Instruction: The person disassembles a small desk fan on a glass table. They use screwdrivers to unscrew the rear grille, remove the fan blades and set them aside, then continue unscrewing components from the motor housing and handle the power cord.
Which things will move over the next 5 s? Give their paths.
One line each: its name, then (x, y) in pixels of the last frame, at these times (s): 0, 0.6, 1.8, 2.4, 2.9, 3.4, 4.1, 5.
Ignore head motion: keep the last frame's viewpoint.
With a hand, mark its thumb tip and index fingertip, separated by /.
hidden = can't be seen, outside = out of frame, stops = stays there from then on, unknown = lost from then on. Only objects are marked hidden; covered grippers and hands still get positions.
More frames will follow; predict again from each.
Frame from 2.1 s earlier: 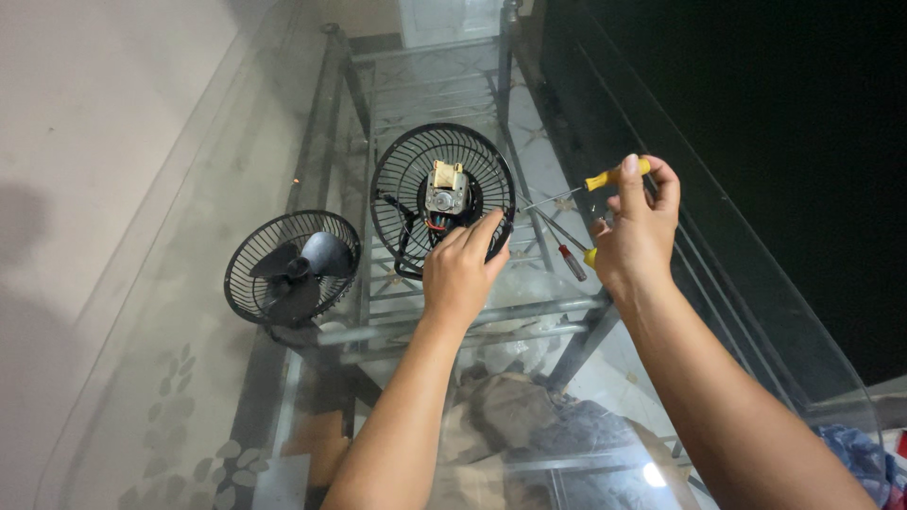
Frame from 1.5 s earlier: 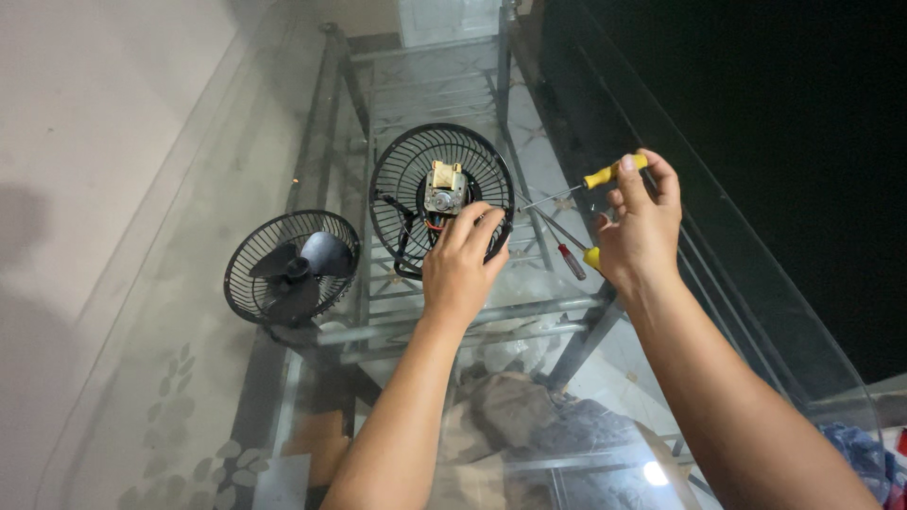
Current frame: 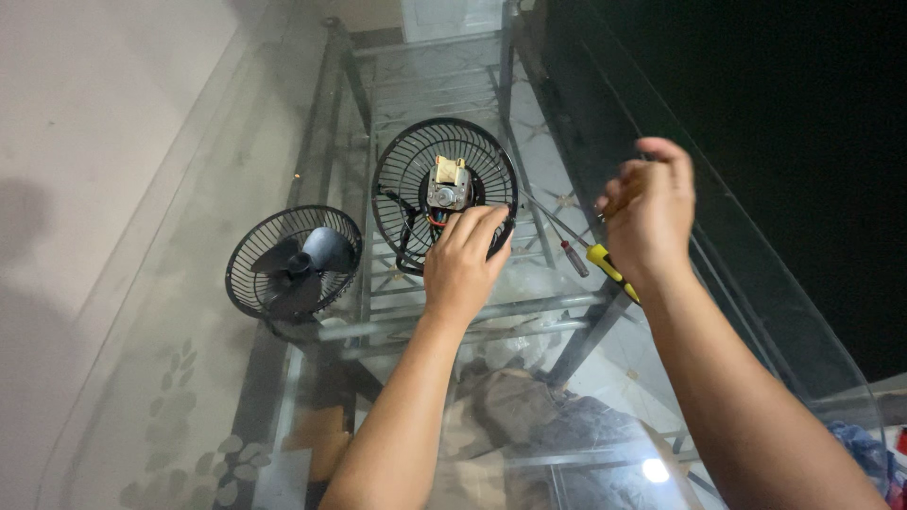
small yellow-handled screwdriver: hidden (583, 293) (563, 286) (551, 283) (558, 281) (673, 222) hidden hidden
left hand: (511, 235)/(503, 211) (509, 239)/(504, 210) (509, 239)/(502, 207) (510, 238)/(501, 207) (510, 238)/(501, 209) (512, 236)/(501, 210) (512, 236)/(501, 210) (467, 223)/(465, 205)
right hand: (640, 169)/(645, 140) (532, 197)/(525, 223) (530, 208)/(528, 212) (536, 210)/(530, 207) (559, 192)/(561, 195) (625, 170)/(624, 173) (623, 234)/(624, 218) (489, 238)/(527, 186)

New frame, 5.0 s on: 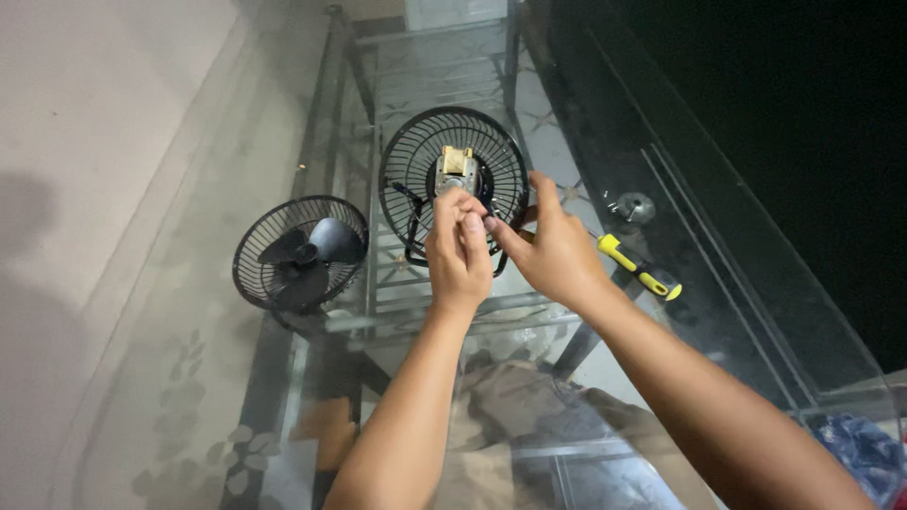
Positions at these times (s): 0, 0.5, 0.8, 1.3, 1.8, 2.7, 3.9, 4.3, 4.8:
small yellow-handled screwdriver: hidden hidden hidden hidden (543, 179) (616, 187) (568, 214) (569, 224) (554, 225)
black rear fan grille with motor: (453, 178) (463, 179) (466, 170) (484, 165) (481, 166) (498, 157) (436, 156) stops
black bent-tube fan stand: (421, 259) (468, 261) (484, 249) (513, 228) (508, 237) (521, 210) (489, 170) (494, 173) (494, 164)
coiled black power cord: hidden (466, 226) (473, 222) (489, 236) (491, 238) (516, 234) (499, 208) (500, 205) (502, 201)
left hand: (473, 212)/(471, 194) (360, 192)/(367, 163) (376, 196)/(403, 177) (447, 221)/(439, 198) (458, 237)/(415, 179) (491, 222)/(468, 243) (490, 204)/(475, 180) stops
right hand: (496, 228)/(534, 174) (517, 204)/(533, 158) (527, 179)/(534, 135) (502, 131)/(482, 97) (498, 198)/(511, 163) (587, 177)/(600, 125) (588, 221)/(573, 223) (585, 230)/(571, 232) (560, 234)/(554, 222)

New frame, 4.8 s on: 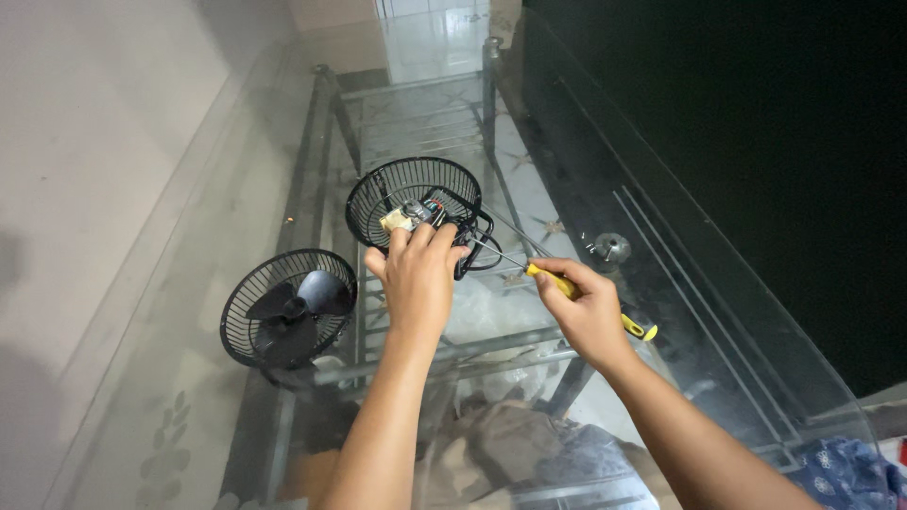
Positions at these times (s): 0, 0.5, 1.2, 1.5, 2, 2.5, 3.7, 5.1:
right hand: (539, 278)/(533, 266) (540, 275)/(538, 262) (537, 283)/(536, 273) (534, 282)/(531, 272) (536, 281)/(535, 268) (534, 285)/(533, 263) (522, 288)/(537, 270) (523, 286)/(534, 263)

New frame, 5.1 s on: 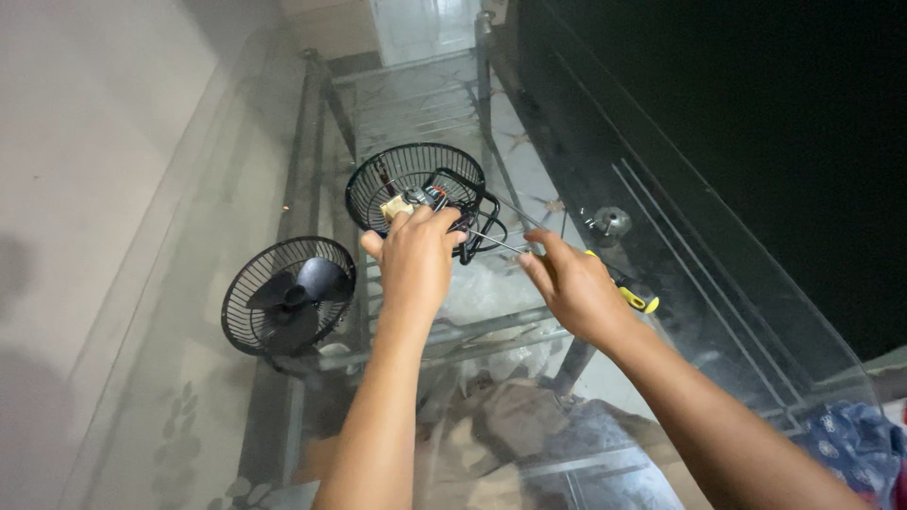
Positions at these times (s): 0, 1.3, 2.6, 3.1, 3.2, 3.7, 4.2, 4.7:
right hand: (524, 263)/(534, 239) (526, 263)/(534, 259) (521, 255)/(528, 250) (522, 254)/(530, 252) (521, 256)/(534, 254) (517, 262)/(525, 251) (523, 262)/(528, 256) (517, 268)/(520, 260)

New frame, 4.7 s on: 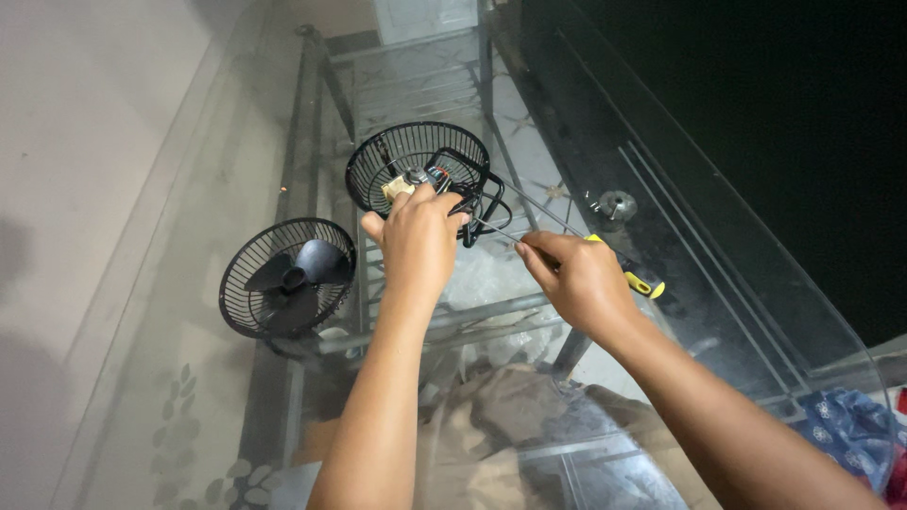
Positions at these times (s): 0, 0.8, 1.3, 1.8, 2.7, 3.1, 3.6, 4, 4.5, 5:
small yellow-handled screwdriver: (526, 244) (530, 240) (529, 240) (530, 239) (538, 236) (537, 238) (504, 214) (497, 207) (666, 168) (638, 208)
coiled black power cord: (489, 213) (489, 213) (489, 213) (488, 212) (487, 211) (488, 212) (470, 198) (468, 200) (484, 210) (485, 212)
right hand: (520, 251)/(524, 243) (526, 244)/(529, 239) (527, 246)/(530, 241) (529, 236)/(545, 256) (532, 238)/(540, 231) (525, 249)/(538, 230) (478, 213)/(485, 209) (477, 217)/(486, 217) (643, 181)/(645, 178) (629, 220)/(631, 213)

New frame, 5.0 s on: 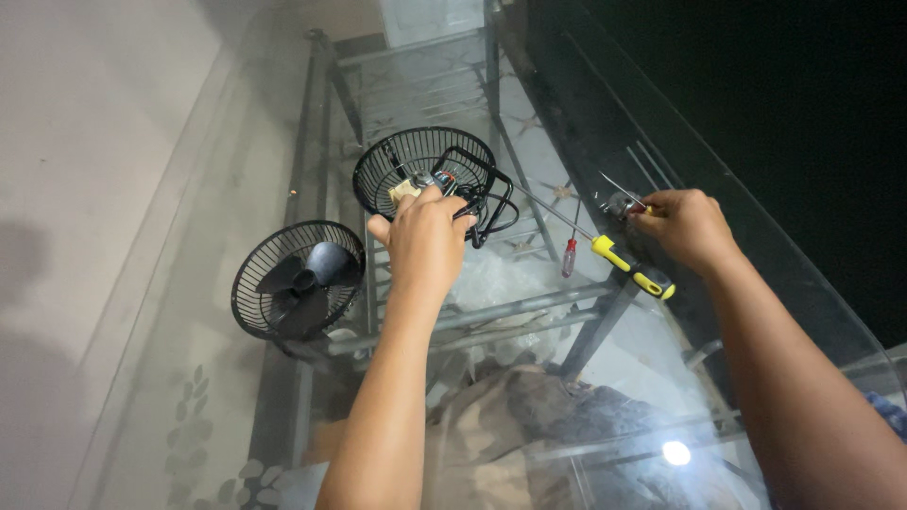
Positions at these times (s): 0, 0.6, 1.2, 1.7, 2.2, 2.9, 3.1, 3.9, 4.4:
small yellow-handled screwdriver: (646, 207) (697, 184) (498, 226) (503, 224) (509, 221) (512, 226) (516, 225) (599, 163) (562, 160)
black rear fan grille with motor: (424, 177) (426, 178) (424, 174) (431, 174) (431, 175) (363, 127) (410, 165) (433, 189) (447, 202)
black bent-tube fan stand: (492, 171) (494, 174) (493, 170) (499, 167) (500, 168) (494, 167) (495, 170) (541, 75) (487, 52)
coiled black power cord: (492, 213) (495, 214) (496, 199) (493, 195) (492, 189) (453, 163) (450, 226) (479, 239) (504, 240)
left hand: (469, 222)/(462, 211) (473, 220)/(464, 207) (465, 210)/(462, 212) (470, 205)/(461, 211) (471, 202)/(469, 213) (382, 142)/(373, 161) (419, 163)/(407, 182) (442, 200)/(438, 211) (453, 222)/(459, 220)
right hand: (638, 219)/(640, 212) (665, 184)/(653, 177) (468, 223)/(467, 219) (473, 222)/(469, 220) (477, 218)/(470, 217) (479, 224)/(481, 232) (483, 222)/(480, 227) (565, 141)/(558, 155) (516, 148)/(510, 161)

